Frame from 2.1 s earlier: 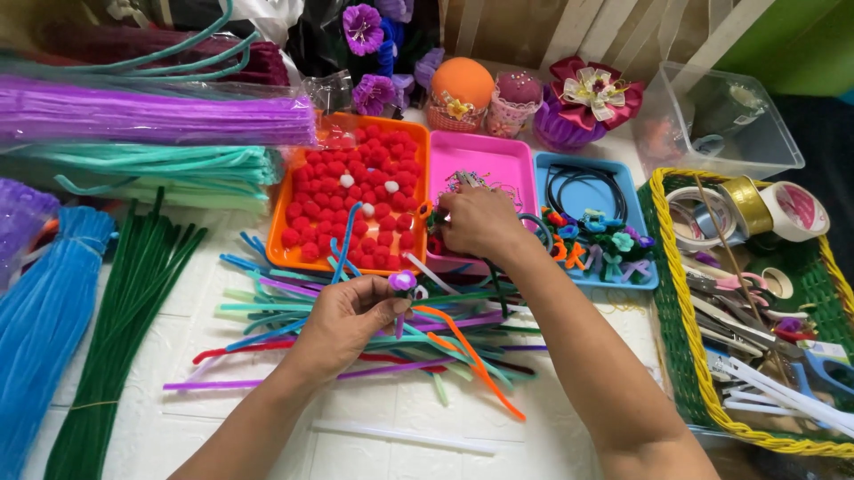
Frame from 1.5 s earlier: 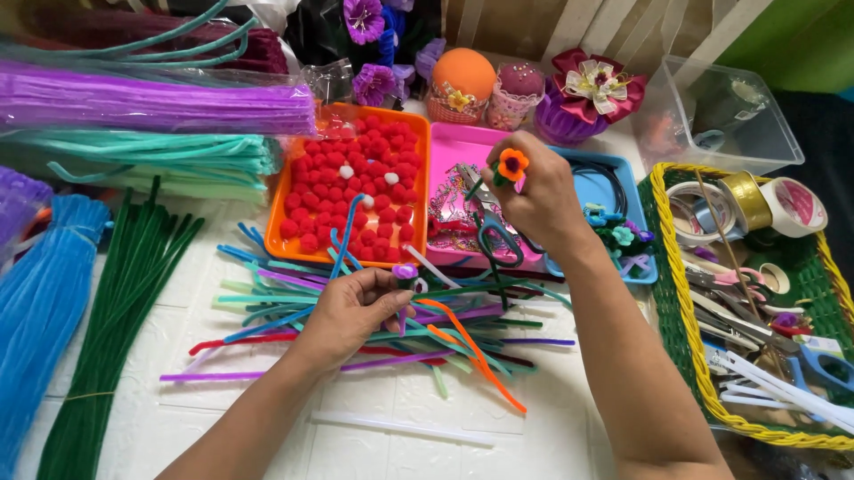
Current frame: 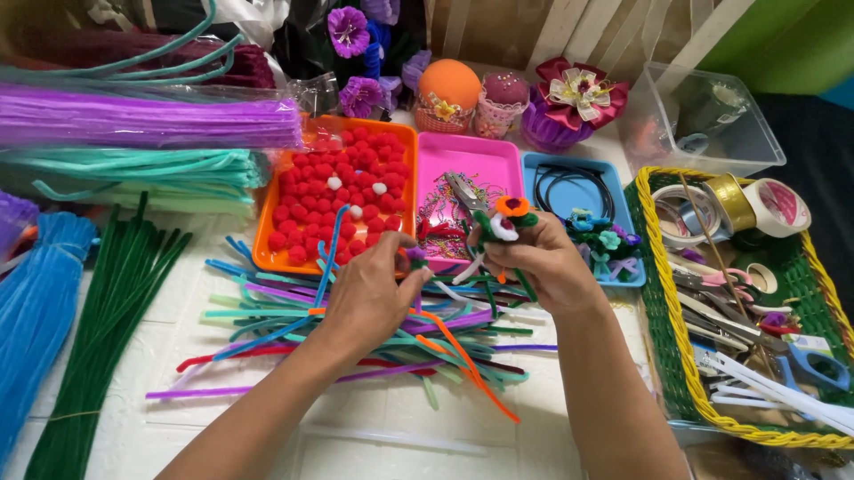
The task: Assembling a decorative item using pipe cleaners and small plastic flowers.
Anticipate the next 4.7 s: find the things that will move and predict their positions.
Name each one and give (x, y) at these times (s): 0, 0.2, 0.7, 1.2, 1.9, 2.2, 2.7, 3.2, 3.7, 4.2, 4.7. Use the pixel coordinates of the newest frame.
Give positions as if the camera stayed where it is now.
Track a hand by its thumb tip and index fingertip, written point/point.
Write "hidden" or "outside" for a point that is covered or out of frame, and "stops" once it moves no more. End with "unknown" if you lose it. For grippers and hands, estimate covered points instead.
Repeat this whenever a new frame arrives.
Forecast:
purple pipe-cleaner flower with green stem: (415, 257) hidden hidden hidden hidden hidden (414, 248) (416, 249) (422, 227) (395, 219) (396, 226)
orange pipe-cleaner flower with green stem: (512, 209) (501, 205) (489, 209) (494, 208) (479, 205) (483, 209) (461, 237) (473, 235) (475, 232) (432, 283) (423, 291)
white pipe-cleaner flower with green leaves: (502, 228) (486, 223) (445, 207) (443, 205) (451, 208) (447, 208) (449, 232) (451, 257) (451, 257) (448, 270) (447, 280)
left hand: (425, 275)/(412, 247) (463, 244)/(460, 221) (454, 234)/(453, 210) (454, 234)/(454, 221) (463, 238)/(466, 222) (451, 242)/(457, 233) (446, 288)/(444, 285) (424, 264)/(391, 259) (428, 244)/(409, 242) (387, 239)/(382, 229) (378, 247)/(385, 234)
right hand: (485, 249)/(482, 235) (475, 241)/(472, 238) (481, 243)/(454, 234) (473, 240)/(465, 224) (466, 237)/(466, 218) (466, 241)/(464, 220) (472, 267)/(464, 257) (469, 263)/(457, 244) (472, 265)/(453, 244) (455, 308)/(447, 297) (467, 264)/(462, 263)

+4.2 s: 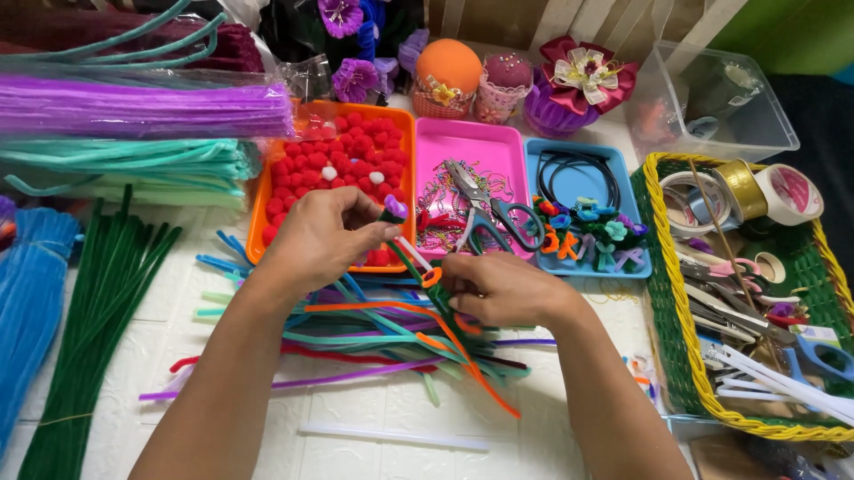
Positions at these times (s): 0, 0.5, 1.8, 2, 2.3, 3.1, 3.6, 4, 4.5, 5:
purple pipe-cleaner flower with green stem: (394, 212) (395, 219) (457, 214) (463, 212) (461, 210) (449, 196) (475, 209) (484, 195) (464, 204) (454, 211)
white pipe-cleaner flower with green leaves: (450, 265) (448, 274) (461, 194) (455, 194) (447, 201) (425, 196) (446, 206) (424, 207) (444, 283) (444, 283)
left hand: (386, 233)/(380, 223) (376, 242)/(384, 228) (456, 239)/(458, 220) (455, 241)/(448, 206) (453, 237)/(437, 200) (437, 228)/(438, 211) (466, 241)/(458, 222) (425, 240)/(420, 216) (435, 222)/(447, 233) (454, 224)/(464, 223)
right hand: (456, 303)/(448, 292) (469, 257)/(463, 256) (462, 228)/(458, 228) (460, 235)/(452, 227) (455, 242)/(448, 230) (443, 252)/(427, 256) (474, 230)/(457, 238) (497, 222)/(492, 229) (481, 226)/(473, 234) (473, 234)/(467, 248)

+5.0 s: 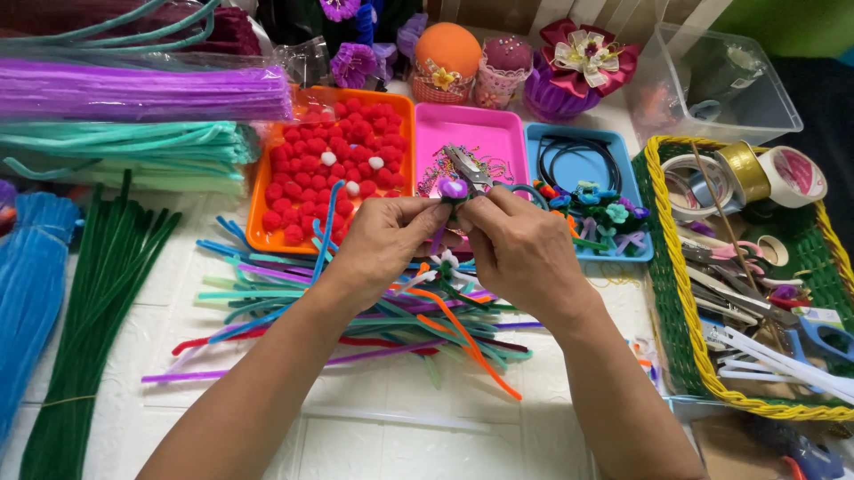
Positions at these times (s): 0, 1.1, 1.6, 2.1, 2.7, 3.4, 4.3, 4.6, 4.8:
purple pipe-cleaner flower with green stem: (454, 193) (444, 185) (444, 188) (438, 189) (444, 196) (473, 176) (470, 161) (470, 163) (463, 163)
white pipe-cleaner flower with green leaves: (446, 267) (446, 267) (446, 267) (446, 267) (446, 267) (452, 265) (445, 181) stops
left hand: (453, 206)/(464, 206) (445, 206)/(453, 199) (449, 214)/(458, 209) (450, 217)/(445, 221) (447, 226)/(451, 222) (456, 281)/(436, 269) (443, 209)/(450, 197) (449, 213)/(453, 201) (451, 212)/(447, 197)
right hand: (472, 215)/(467, 230) (471, 221)/(460, 240) (464, 227)/(458, 246) (446, 232)/(446, 255) (464, 230)/(460, 251) (497, 211)/(492, 233) (488, 206)/(475, 221) (483, 210)/(470, 224) (480, 206)/(464, 215)

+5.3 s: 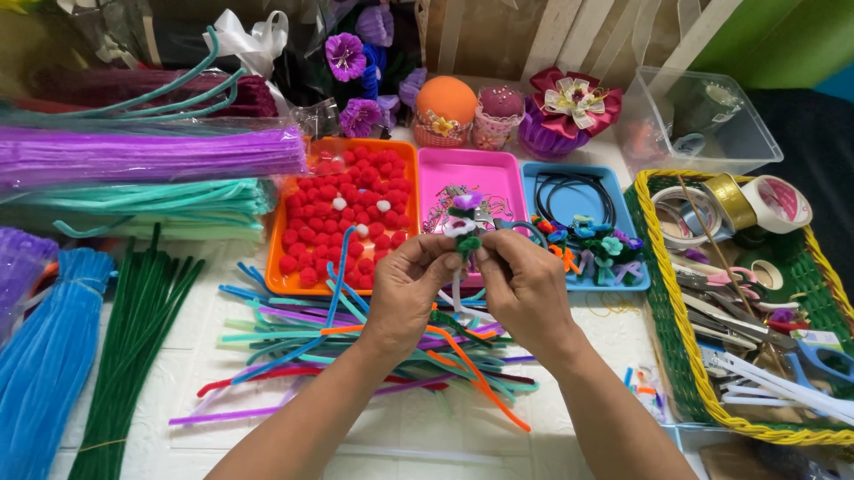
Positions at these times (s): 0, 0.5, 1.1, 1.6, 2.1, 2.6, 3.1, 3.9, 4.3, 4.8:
purple pipe-cleaner flower with green stem: (467, 205) (461, 206) (469, 209) (460, 210) (454, 216) (461, 221) (466, 233) (454, 223) (423, 237) (418, 249)
white pipe-cleaner flower with green leaves: (459, 229) (454, 231) (447, 226) (438, 225) (434, 234) (444, 239) (436, 242) (432, 231) (395, 242) (386, 245)
left hand: (462, 256)/(461, 243) (467, 259)/(463, 249) (452, 248)/(462, 240) (446, 246)/(461, 240) (454, 246)/(462, 238) (451, 252)/(465, 251) (440, 259)/(449, 273) (456, 254)/(461, 255) (421, 264)/(432, 262) (428, 266)/(435, 268)
right hand: (486, 244)/(472, 254) (481, 249)/(469, 256) (475, 250)/(468, 256) (476, 250)/(470, 258) (465, 261)/(456, 265) (468, 260)/(454, 249) (459, 266)/(438, 247) (454, 270)/(448, 256) (454, 269)/(442, 269) (444, 282)/(443, 284)

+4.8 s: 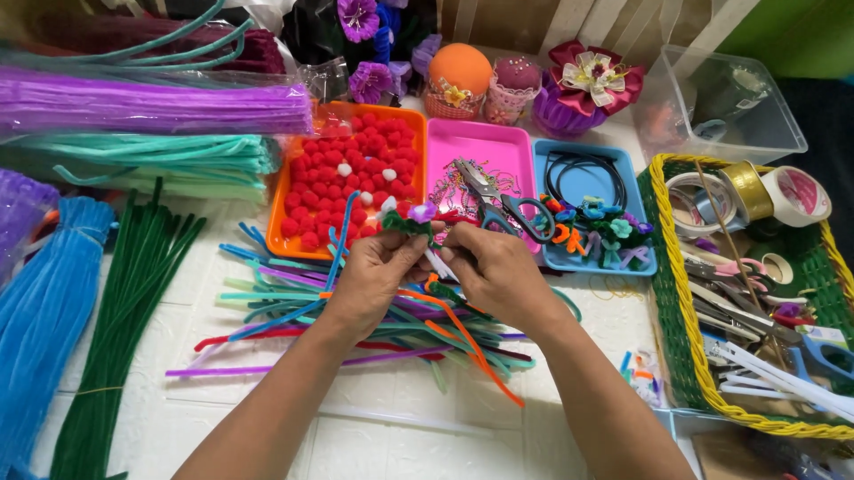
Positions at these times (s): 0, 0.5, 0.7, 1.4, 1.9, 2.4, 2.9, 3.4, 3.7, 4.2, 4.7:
purple pipe-cleaner flower with green stem: (422, 217) (416, 223) (412, 222) (416, 224) (415, 235) (425, 229) (413, 227) (409, 226) (414, 232) (406, 222) (434, 204)
white pipe-cleaner flower with green leaves: (390, 211) (386, 218) (389, 213) (390, 213) (385, 227) (369, 243) (369, 242) (371, 247) (365, 253) (358, 248) (378, 232)
left hand: (431, 235)/(438, 239) (426, 247)/(426, 238) (429, 245)/(424, 237) (427, 247)/(432, 246) (427, 262)/(434, 247) (423, 258)/(431, 240) (426, 249)/(423, 249) (430, 248)/(428, 252) (433, 261)/(421, 262) (434, 254)/(416, 259) (428, 254)/(417, 245)
right hand: (446, 253)/(445, 255) (443, 250)/(443, 262) (437, 255)/(435, 268) (449, 256)/(444, 266) (454, 255)/(446, 266) (450, 259)/(447, 269) (440, 264)/(436, 275) (440, 262)/(438, 270) (438, 264)/(438, 274) (431, 271)/(432, 272) (451, 244)/(446, 250)

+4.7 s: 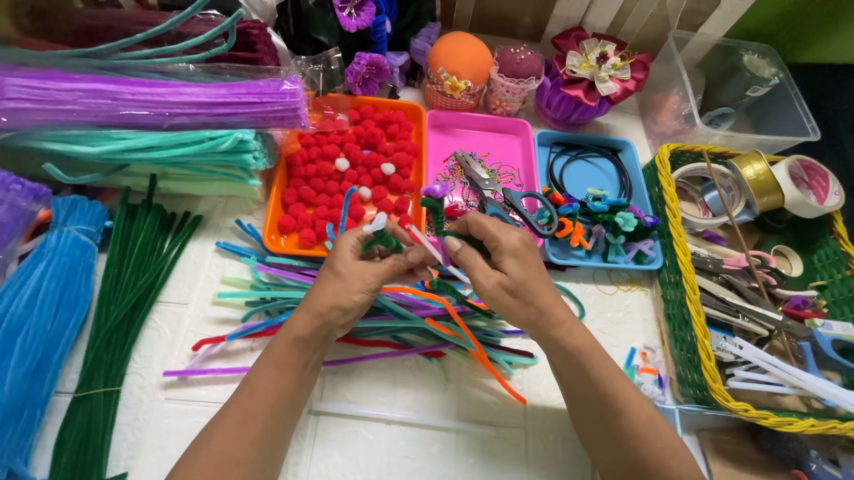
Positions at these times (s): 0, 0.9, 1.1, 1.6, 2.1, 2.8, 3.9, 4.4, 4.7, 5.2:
purple pipe-cleaner flower with green stem: (434, 199) (428, 197) (427, 197) (425, 202) (423, 206) (435, 204) (421, 196) (423, 198) (433, 208) (483, 328)
white pipe-cleaner flower with green leaves: (376, 228) (403, 213) (403, 208) (404, 212) (401, 216) (410, 222) (411, 224) (405, 215) (417, 215) (463, 293)
left hand: (427, 250)/(417, 240) (417, 242)/(431, 240) (422, 239)/(421, 227) (425, 241)/(430, 242) (421, 238)/(426, 238) (420, 237)/(427, 242) (425, 237)/(422, 229) (415, 239)/(417, 234) (398, 233)/(399, 233) (434, 309)/(430, 317)
right hand: (451, 240)/(446, 246) (445, 235)/(436, 238) (445, 232)/(436, 233) (439, 237)/(434, 238) (439, 235)/(431, 246) (438, 239)/(432, 247) (436, 241)/(434, 258) (444, 250)/(446, 261) (427, 273)/(430, 277) (436, 256)/(450, 275)

